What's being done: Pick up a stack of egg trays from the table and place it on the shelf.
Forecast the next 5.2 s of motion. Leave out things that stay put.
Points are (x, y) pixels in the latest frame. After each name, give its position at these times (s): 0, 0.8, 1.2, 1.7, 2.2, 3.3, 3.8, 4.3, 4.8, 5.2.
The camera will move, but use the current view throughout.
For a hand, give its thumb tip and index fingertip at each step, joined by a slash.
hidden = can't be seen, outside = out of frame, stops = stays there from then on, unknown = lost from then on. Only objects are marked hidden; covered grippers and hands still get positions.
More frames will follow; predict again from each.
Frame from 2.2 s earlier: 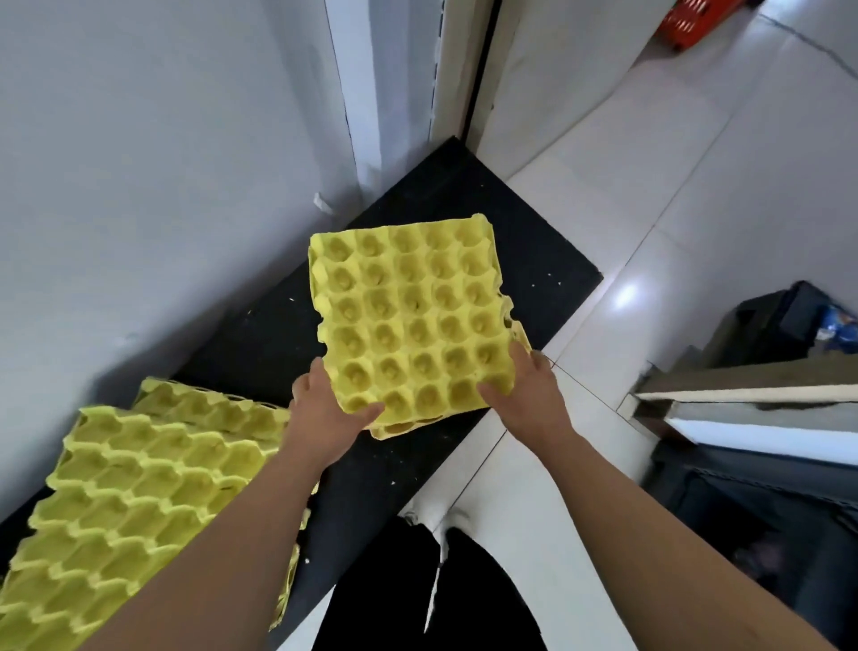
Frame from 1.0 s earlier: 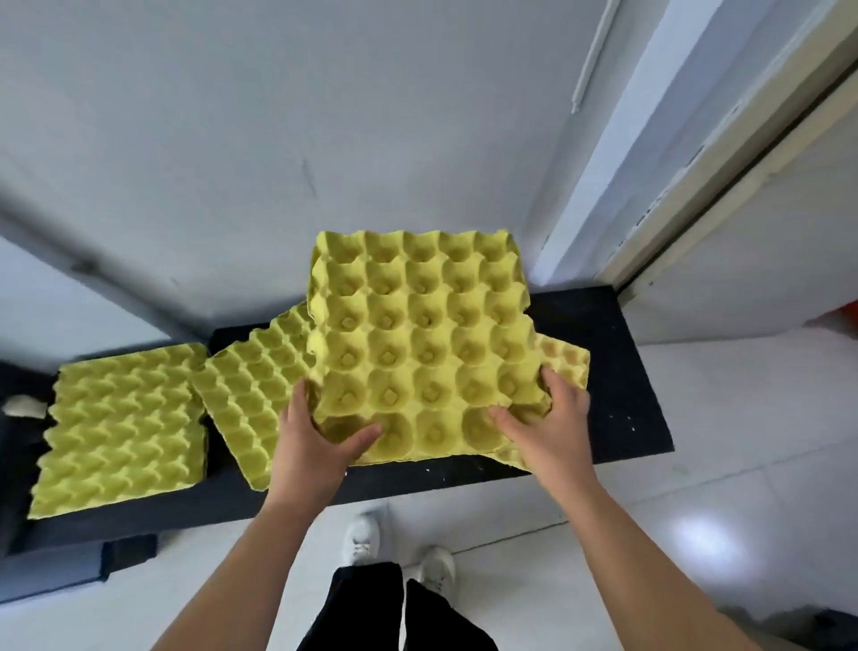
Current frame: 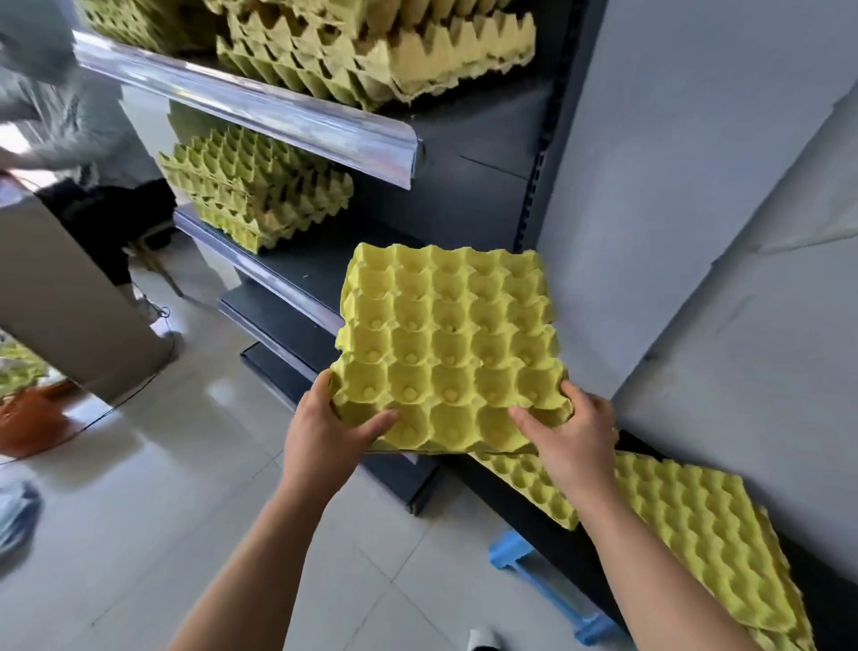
yellow egg tray stack: (449, 346) (415, 306) (428, 308) (427, 308) (393, 283) stops
yellow egg tray stack: (700, 540) (700, 540) (700, 540) (700, 540) (700, 540) (688, 524) (685, 534) (711, 511) (662, 463) (531, 396)
left hand: (400, 413)/(355, 372) (337, 305)/(324, 276) (333, 290)/(330, 265) (345, 289)/(344, 266) (481, 413)/(489, 391) (637, 485)/(633, 454) (637, 488)/(635, 456) (656, 475)/(643, 436) (593, 457)/(561, 412) (466, 414)/(427, 375)
right hand: (512, 408)/(561, 378) (407, 308)/(448, 307) (393, 298)/(426, 306) (403, 314)/(427, 311) (555, 468)/(583, 467) (690, 570)/(729, 593) (676, 561)/(727, 594) (712, 548)/(790, 580) (688, 521)/(774, 519) (554, 455)/(642, 419)

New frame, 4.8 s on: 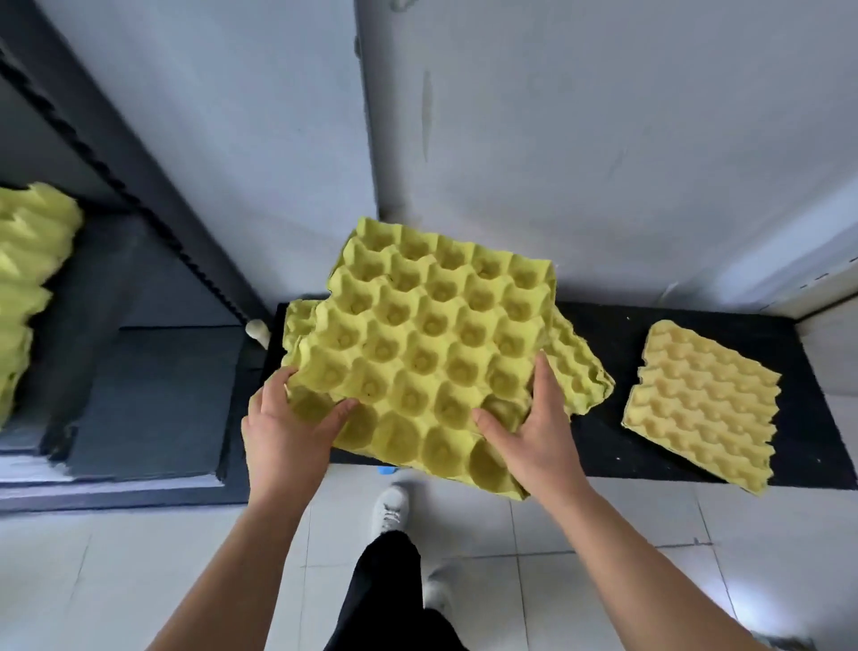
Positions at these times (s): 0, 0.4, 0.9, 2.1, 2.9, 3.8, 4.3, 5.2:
yellow egg tray stack: (426, 352) (102, 467) outside outside outside stops
yellow egg tray stack: (579, 365) (579, 365) (579, 365) (579, 365) (579, 365) (579, 365) (522, 371) (510, 350)
left hand: (354, 398)/(295, 365) (87, 523)/outside outside outside outside (474, 372)/(474, 350) (475, 373)/(469, 329) (462, 366)/(437, 312)
right hand: (470, 408)/(540, 344) (241, 505)/(343, 354) outside outside (66, 529)/(138, 480) (558, 440)/(584, 423) (521, 422)/(558, 411) (523, 408)/(565, 374)

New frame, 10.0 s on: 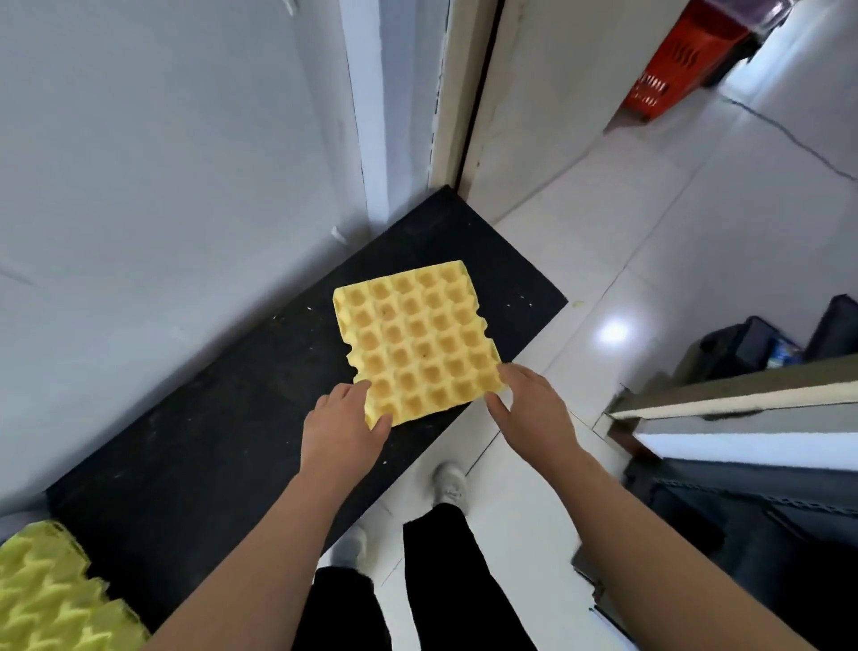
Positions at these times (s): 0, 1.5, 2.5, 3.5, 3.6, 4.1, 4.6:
tan egg tray stack: (417, 341) (307, 346) hidden hidden hidden hidden hidden
left hand: (388, 407)/(366, 376) (303, 448)/(204, 429) unknown
right hand: (489, 391)/(498, 367) (391, 388)/(414, 307) unknown

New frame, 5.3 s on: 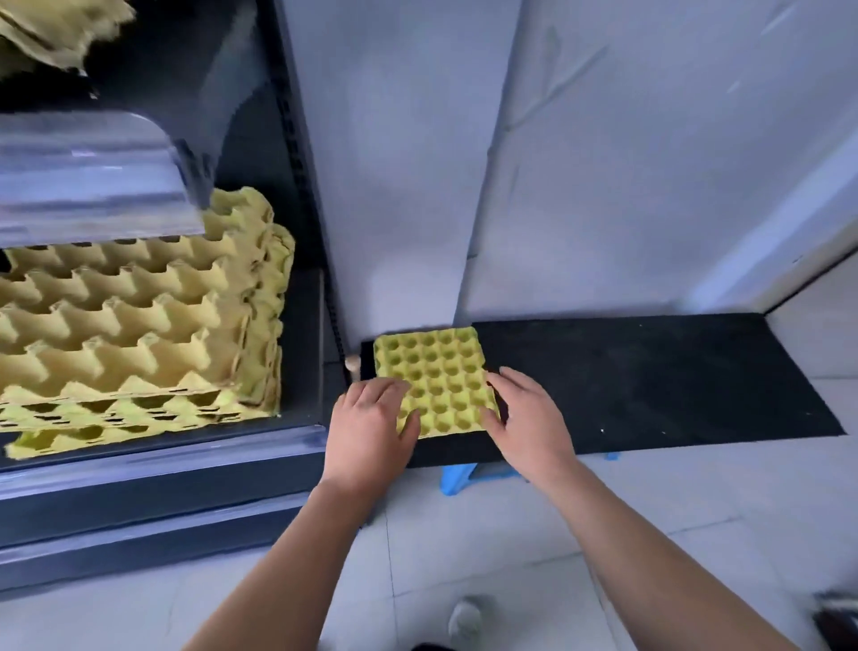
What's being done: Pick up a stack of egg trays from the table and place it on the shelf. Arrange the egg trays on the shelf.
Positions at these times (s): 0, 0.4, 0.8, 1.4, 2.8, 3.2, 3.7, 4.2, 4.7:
yellow egg tray stack: (434, 380) (434, 380) (434, 380) (440, 374) (353, 304) (178, 321) (159, 290) (177, 286) (189, 296)
left hand: (414, 414)/(405, 398) (440, 408)/(433, 390) (430, 422)/(404, 395) (431, 423)/(389, 408) (323, 452)/(164, 406) outside outside outside outside
right hand: (486, 410)/(490, 382) (514, 398)/(514, 379) (486, 396)/(492, 373) (474, 407)/(490, 370) (457, 396)/(502, 308) (179, 452)/(264, 352) (128, 376)/(204, 308) (133, 366)/(198, 308) outside

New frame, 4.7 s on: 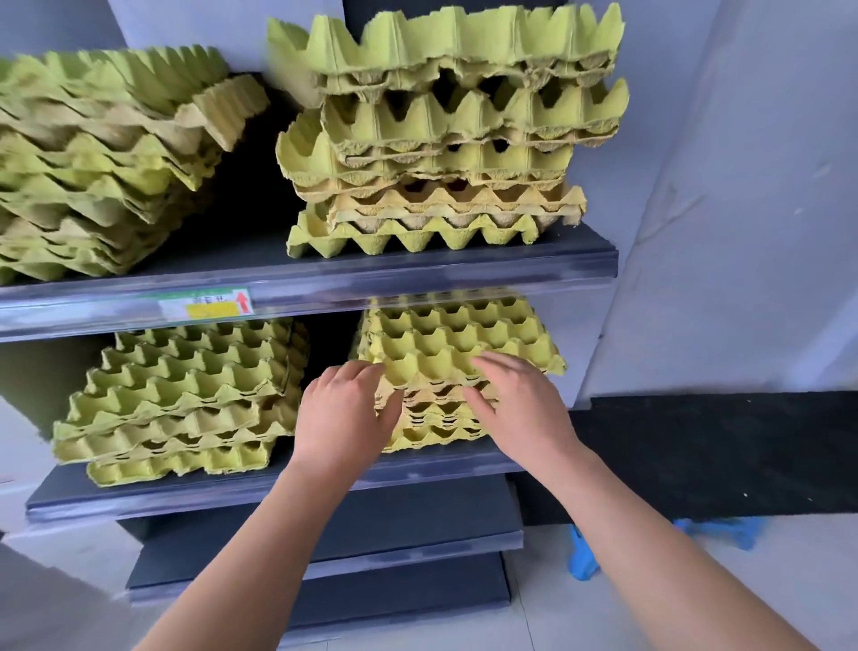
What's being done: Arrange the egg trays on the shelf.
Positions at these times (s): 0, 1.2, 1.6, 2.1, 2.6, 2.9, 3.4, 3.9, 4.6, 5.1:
mixed yellow and tan egg trays: (107, 114) (73, 112) (97, 105) (131, 92) (152, 102) (158, 123) (123, 89) (97, 124) (73, 98) (36, 120)
left hand: (395, 397)/(378, 376) outside outside outside outside outside outside outside outside outside
right hand: (465, 384)/(471, 358) (54, 76)/(114, 28) (27, 54)/(87, 18) (107, 59)/(136, 9) (145, 67)/(172, 15) (155, 122)/(195, 71) (87, 59)/(153, 9) (53, 107)/(126, 67) (2, 52)/(79, 11) outside/(38, 42)

